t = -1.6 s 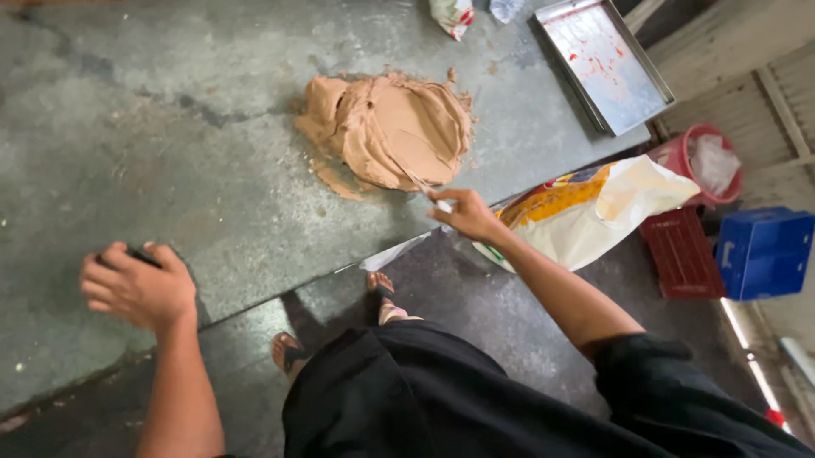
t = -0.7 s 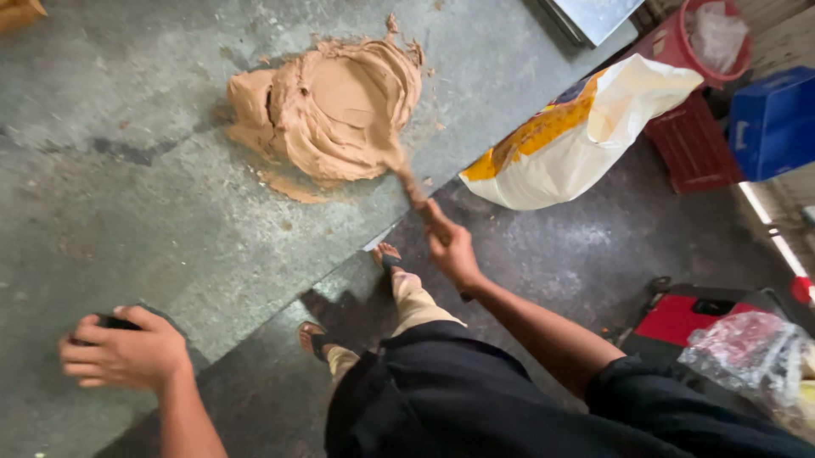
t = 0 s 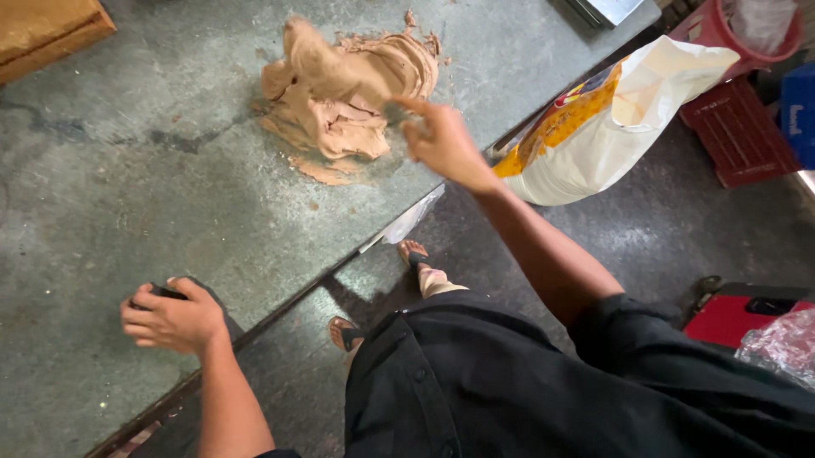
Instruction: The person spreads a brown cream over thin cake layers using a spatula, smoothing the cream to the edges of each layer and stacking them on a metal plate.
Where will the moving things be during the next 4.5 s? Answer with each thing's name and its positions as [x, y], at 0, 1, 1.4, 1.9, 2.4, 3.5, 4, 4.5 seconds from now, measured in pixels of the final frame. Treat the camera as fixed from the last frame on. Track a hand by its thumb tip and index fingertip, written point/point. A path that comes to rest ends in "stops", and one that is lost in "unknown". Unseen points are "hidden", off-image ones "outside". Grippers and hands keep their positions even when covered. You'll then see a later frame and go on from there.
long spatula with black and green handle: [386, 102] [338, 89] [355, 143] [363, 167] [386, 186] [415, 181] [395, 181] [421, 107]
right hand: [403, 129]/[389, 98] [376, 129]/[365, 94] [370, 157]/[356, 133] [361, 171]/[360, 149] [387, 188]/[378, 167] [414, 191]/[412, 171] [425, 192]/[415, 175] [438, 133]/[433, 106]

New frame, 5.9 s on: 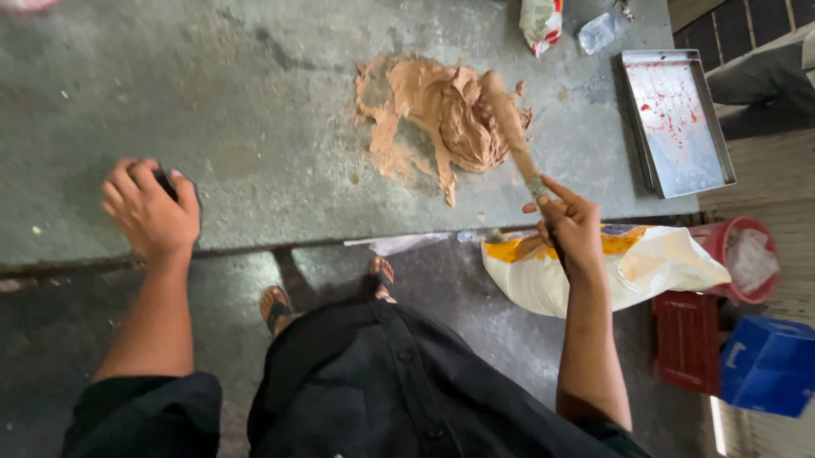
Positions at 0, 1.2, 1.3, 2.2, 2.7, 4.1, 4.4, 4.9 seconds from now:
long spatula with black and green handle: [528, 172] [504, 173] [502, 168] [458, 181] [480, 187] [467, 159] [488, 158] [512, 186]
left hand: [171, 183]/[155, 177] [157, 192]/[140, 182] [158, 192]/[141, 182] [152, 170]/[130, 163] [139, 161]/[114, 154] [134, 177]/[108, 170] [142, 172]/[118, 165] [139, 199]/[128, 190]
right hand: [541, 201]/[541, 180] [503, 172]/[506, 172] [501, 172]/[501, 175] [455, 182]/[455, 182] [485, 191]/[484, 185] [454, 171]/[454, 162] [495, 181]/[485, 162] [513, 200]/[516, 183]

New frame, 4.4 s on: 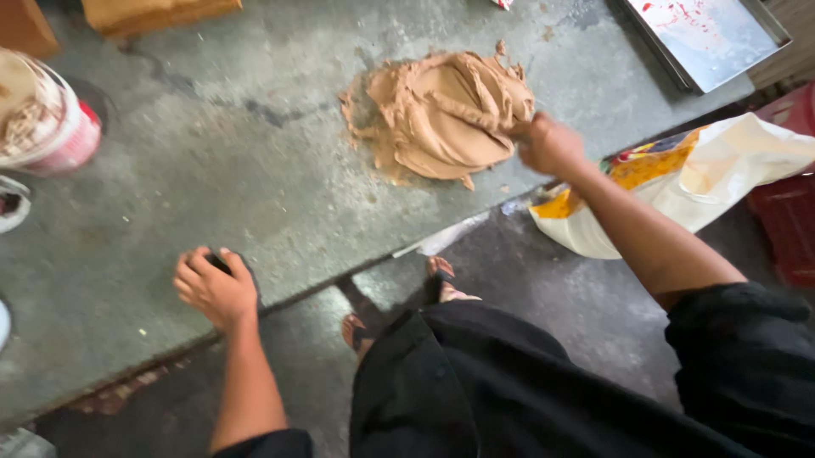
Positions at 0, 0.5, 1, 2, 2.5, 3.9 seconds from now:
long spatula with black and green handle: [507, 125] [542, 141] [410, 146] [427, 140] [417, 152] [419, 212]
left hand: [223, 250]/[204, 252] [228, 272]/[218, 267] [219, 251]/[203, 249] [212, 243]/[195, 243] [216, 246]/[196, 243] [208, 236]/[188, 235]
right hand: [522, 144]/[505, 129] [547, 154]/[544, 136] [415, 158]/[417, 133] [436, 149]/[434, 126] [420, 164]/[422, 144] [432, 231]/[425, 221]

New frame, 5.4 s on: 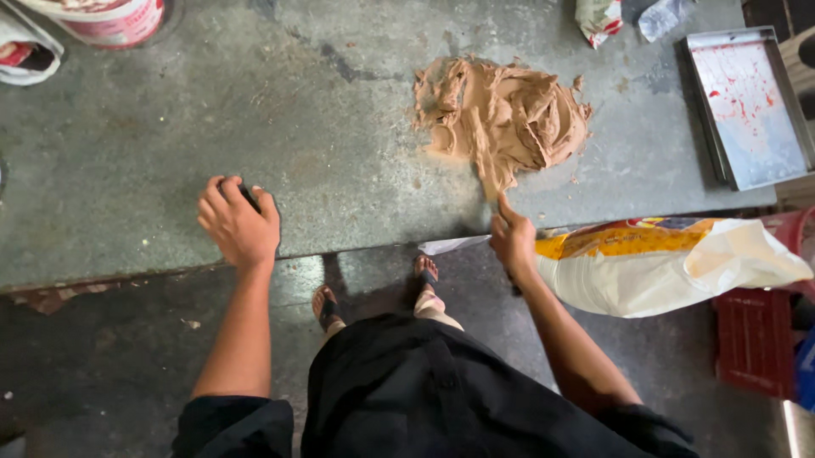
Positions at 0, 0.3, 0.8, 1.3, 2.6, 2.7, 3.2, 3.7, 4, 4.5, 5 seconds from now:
long spatula with black and green handle: [494, 193] [457, 190] [547, 140] [589, 179] [546, 151] [551, 138] [599, 156] [546, 136] [562, 121] [621, 138] [487, 231]
left hand: [257, 190]/[237, 181] [257, 187]/[240, 178] [251, 171]/[232, 166] [245, 169]/[226, 166] [252, 193]/[237, 185] [249, 192]/[235, 183] [250, 195]/[238, 189] [249, 203]/[237, 194] [241, 190]/[226, 184] [232, 179]/[213, 176] [229, 181]/[211, 176]
right hand: [495, 217]/[499, 193] [459, 207]/[461, 184] [540, 173]/[550, 145] [578, 191]/[585, 177] [548, 171]/[554, 152] [553, 173]/[556, 150] [604, 186]/[607, 165] [550, 146]/[550, 132] [574, 158]/[563, 134] [632, 173]/[629, 149] [486, 261]/[494, 242]

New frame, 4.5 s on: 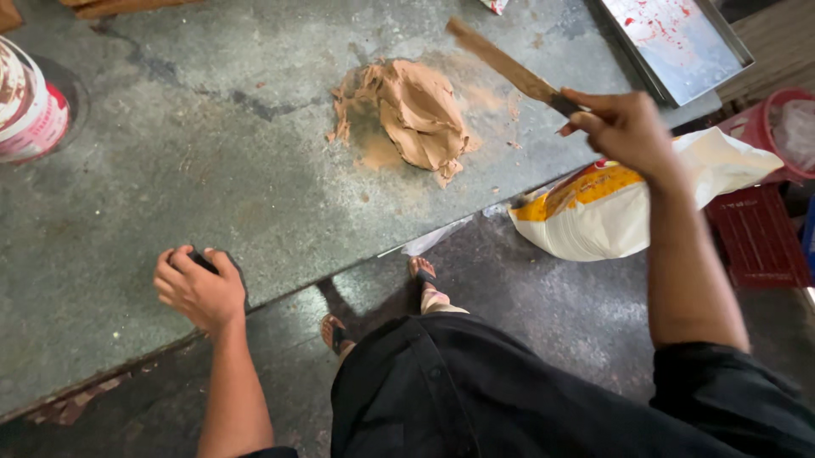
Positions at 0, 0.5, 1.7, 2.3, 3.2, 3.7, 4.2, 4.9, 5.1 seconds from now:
long spatula with black and green handle: [550, 95] [463, 220] [454, 166] [457, 166] [457, 174] [479, 184] stops
left hand: [207, 251]/[189, 254] [204, 254]/[186, 255] [190, 264]/[173, 265] [188, 271]/[174, 271] [186, 277]/[172, 277] [190, 269]/[173, 270] [200, 267]/[184, 271] stops
right hand: [572, 123]/[562, 102] [472, 247]/[474, 226] [476, 189]/[468, 175] [473, 186]/[464, 163] [467, 197]/[457, 165] [440, 256]/[446, 199] [413, 262]/[421, 203] [418, 237]/[415, 191] [426, 230]/[419, 188]

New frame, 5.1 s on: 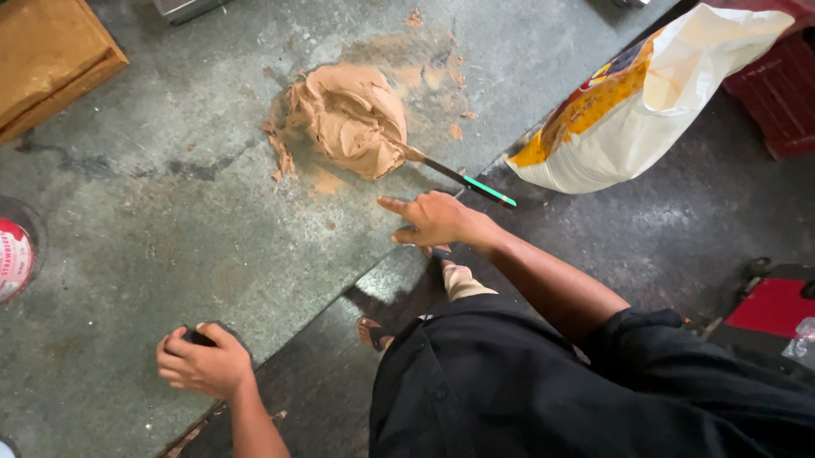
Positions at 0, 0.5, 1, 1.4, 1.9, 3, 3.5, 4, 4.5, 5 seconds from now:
shiny rectangular metal tray: [189, 8] [189, 8] [189, 8] [189, 8] [189, 8] hidden [120, 318] [167, 425] [155, 400] [155, 400]
left hand: [201, 331]/[186, 335] [213, 318]/[200, 327] [227, 319]/[207, 324] [221, 316]/[202, 319] [235, 323]/[216, 326] [211, 336]/[192, 341] [161, 405]/[157, 361] outside/[194, 453] outside [248, 198]/[241, 199]
right hand: [399, 238]/[383, 195] [424, 230]/[398, 197] [428, 243]/[389, 221] [343, 271]/[311, 243] [263, 44]/outside outside [131, 225]/[59, 183] [146, 354]/[107, 334] [339, 227]/[337, 210] [410, 266]/[404, 255]

